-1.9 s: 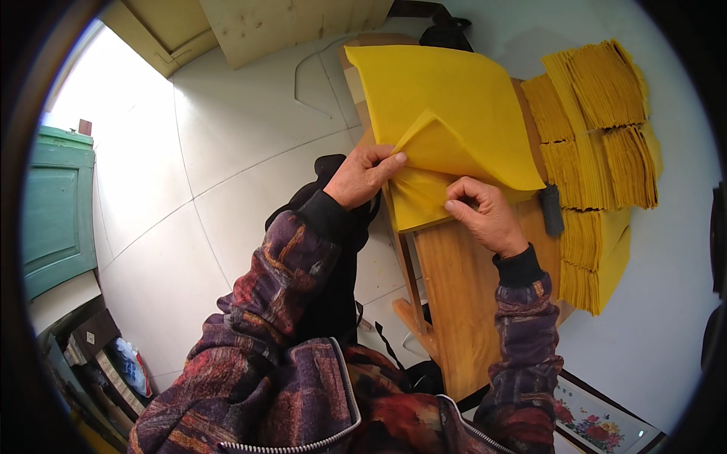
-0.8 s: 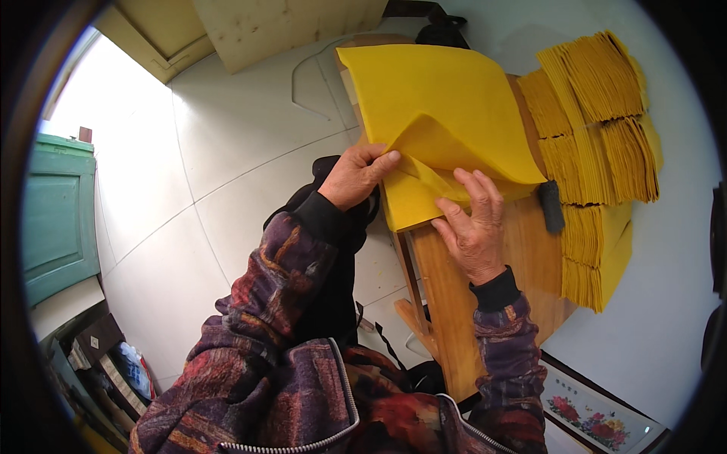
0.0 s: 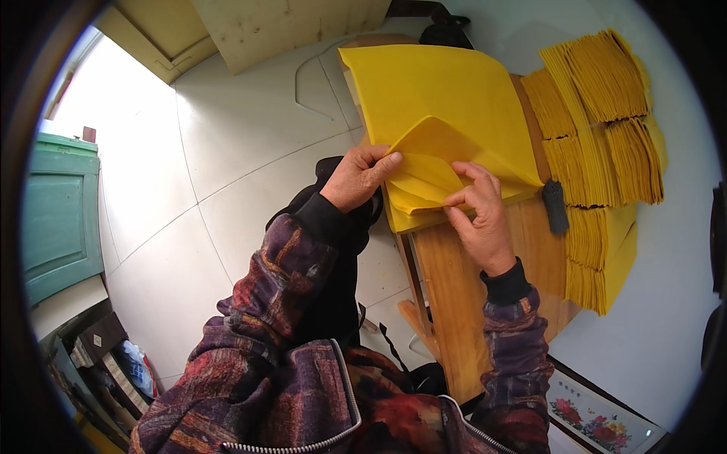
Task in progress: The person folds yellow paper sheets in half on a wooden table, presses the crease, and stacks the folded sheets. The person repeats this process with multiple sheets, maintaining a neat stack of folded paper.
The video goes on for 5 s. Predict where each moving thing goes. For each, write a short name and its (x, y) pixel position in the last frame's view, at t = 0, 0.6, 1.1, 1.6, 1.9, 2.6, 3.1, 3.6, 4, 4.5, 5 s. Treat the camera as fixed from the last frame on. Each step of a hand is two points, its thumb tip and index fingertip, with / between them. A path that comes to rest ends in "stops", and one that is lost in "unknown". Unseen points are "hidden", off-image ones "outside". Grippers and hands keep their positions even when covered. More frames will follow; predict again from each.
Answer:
left hand: (397, 158)/(408, 164) (401, 169)/(409, 163) (400, 160)/(407, 164) (400, 160)/(408, 165) (400, 160)/(407, 166) (400, 160)/(408, 165) (396, 170)/(409, 164) (387, 180)/(410, 168) (394, 177)/(409, 168) (396, 177)/(410, 166) (393, 184)/(410, 166)
right hand: (453, 208)/(454, 205) (456, 207)/(463, 187) (445, 217)/(440, 207) (448, 214)/(451, 211) (448, 214)/(452, 211) (450, 213)/(454, 210) (450, 212)/(451, 207) (448, 209)/(452, 207) (446, 214)/(446, 205) (432, 213)/(436, 205) (448, 191)/(451, 190)

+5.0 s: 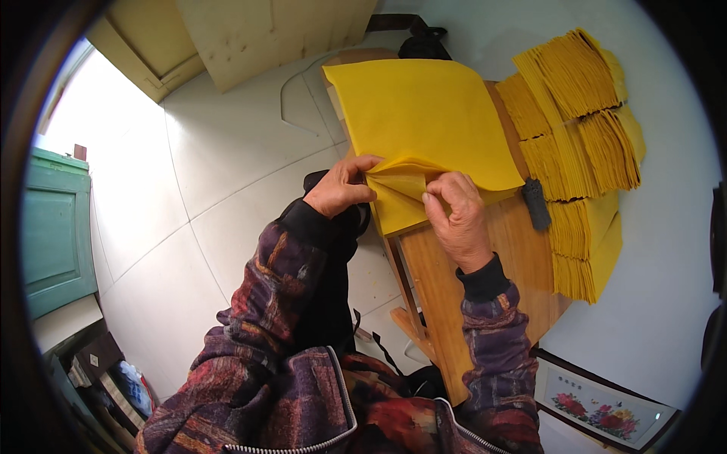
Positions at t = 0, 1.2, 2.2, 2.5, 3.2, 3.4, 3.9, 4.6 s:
left hand: (378, 191)/(393, 174) (370, 172)/(374, 174) (386, 173)/(393, 171) (384, 171)/(393, 171) (376, 185)/(394, 174) (384, 173)/(394, 175) stops
right hand: (430, 195)/(433, 193) (527, 207)/(532, 206) (423, 223)/(422, 212) (429, 216)/(428, 212) (427, 211)/(429, 205) (439, 211)/(446, 197) (420, 232)/(416, 217) (422, 221)/(422, 216)

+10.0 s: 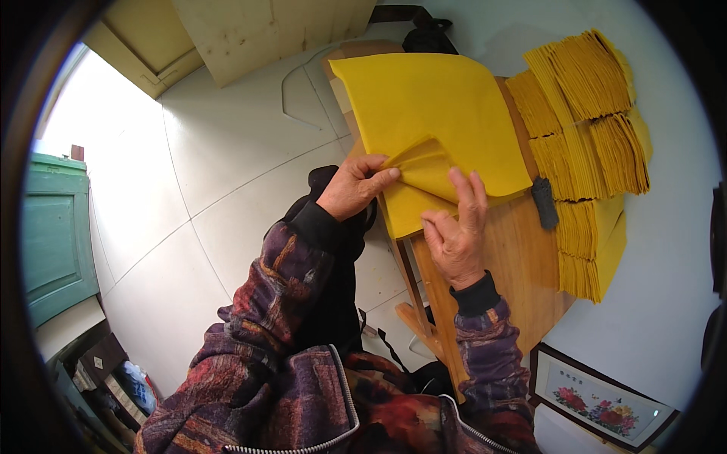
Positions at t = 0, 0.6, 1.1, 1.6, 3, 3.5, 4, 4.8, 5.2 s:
right hand: (428, 221)/(430, 213) (420, 228)/(420, 219) (423, 221)/(428, 219) (433, 199)/(439, 201) (514, 222)/(521, 209) (433, 226)/(429, 215) (438, 219)/(443, 218) (427, 234)/(428, 210) (436, 223)/(437, 215)

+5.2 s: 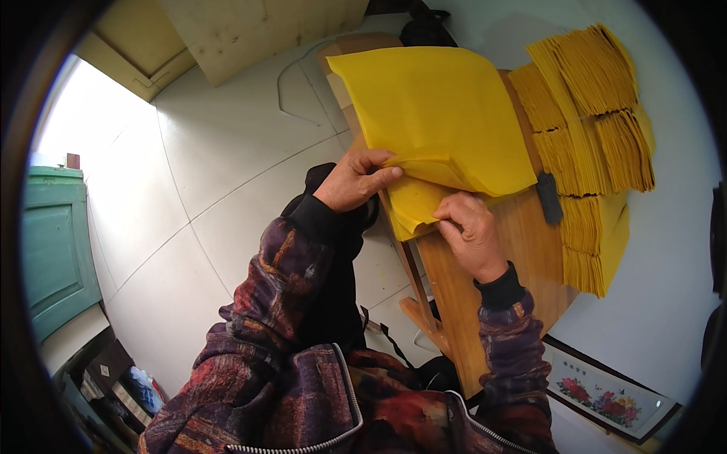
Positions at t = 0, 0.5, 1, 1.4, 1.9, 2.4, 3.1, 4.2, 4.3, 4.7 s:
bunch of yellow paper sheets: (432, 113) (433, 117) (431, 114) (431, 116) (430, 115) (429, 115) (429, 116) (431, 111) (433, 108) (449, 116)
left hand: (399, 173)/(409, 167) (400, 178)/(410, 172) (395, 171)/(406, 168) (396, 172)/(405, 168) (396, 171)/(406, 168) (396, 171)/(408, 167) (397, 171)/(409, 167) (402, 187)/(410, 174) (399, 182)/(405, 170) (387, 171)/(395, 167)
right hand: (441, 223)/(442, 215) (446, 220)/(445, 212) (444, 228)/(445, 212) (438, 224)/(440, 218) (419, 235)/(419, 222) (425, 230)/(428, 224) (428, 230)/(431, 227) (464, 171)/(465, 168) (465, 168)/(467, 165) (542, 201)/(543, 202)

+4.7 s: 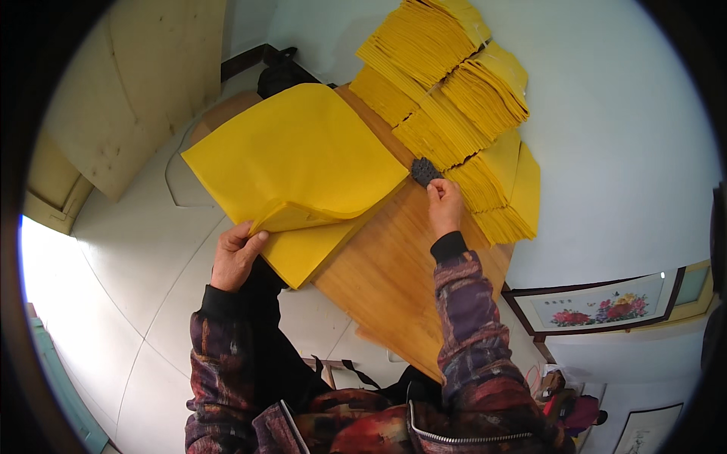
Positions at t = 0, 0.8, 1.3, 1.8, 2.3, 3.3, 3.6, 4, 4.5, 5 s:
bunch of yellow paper sheets: (298, 159) (282, 167) stops
right hand: (427, 186)/(430, 186) (333, 263)/(317, 244) (331, 255)/(325, 249) (332, 250)/(329, 243) (332, 237)/(330, 233) (330, 255)/(327, 250) (333, 251)/(331, 245) (329, 231)/(329, 228) (327, 269)/(320, 256) (326, 260)/(324, 257)

